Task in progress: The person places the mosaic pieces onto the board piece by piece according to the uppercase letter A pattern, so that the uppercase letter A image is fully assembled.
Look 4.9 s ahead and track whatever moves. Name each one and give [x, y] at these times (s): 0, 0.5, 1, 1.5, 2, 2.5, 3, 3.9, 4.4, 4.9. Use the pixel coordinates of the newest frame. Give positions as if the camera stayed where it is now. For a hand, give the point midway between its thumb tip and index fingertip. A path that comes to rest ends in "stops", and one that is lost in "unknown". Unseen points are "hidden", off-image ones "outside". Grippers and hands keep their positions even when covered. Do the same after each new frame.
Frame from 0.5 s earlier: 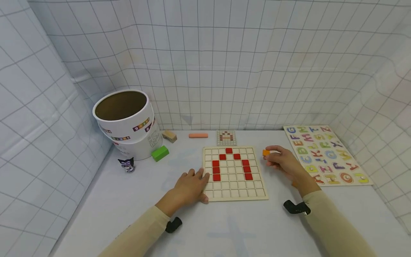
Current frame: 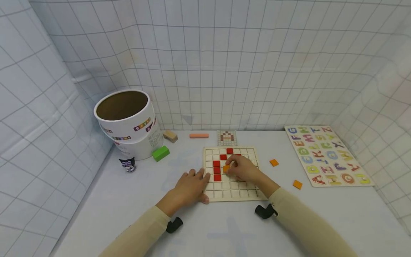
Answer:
orange square mosaic tile: [274, 163] [274, 163] [274, 163] [273, 163] [273, 163] [277, 154] [263, 155] [232, 170] stops
right hand: [220, 169] [221, 167] [264, 155] [264, 163] [265, 163] [269, 153] [256, 154] [233, 172] [291, 184] [285, 185]

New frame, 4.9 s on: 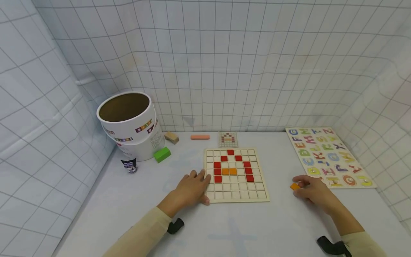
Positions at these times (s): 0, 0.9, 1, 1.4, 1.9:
orange square mosaic tile: [295, 187] [286, 175] [281, 171] [248, 163] [240, 170]
right hand: [286, 186] [279, 175] [274, 170] [242, 163] [235, 172]

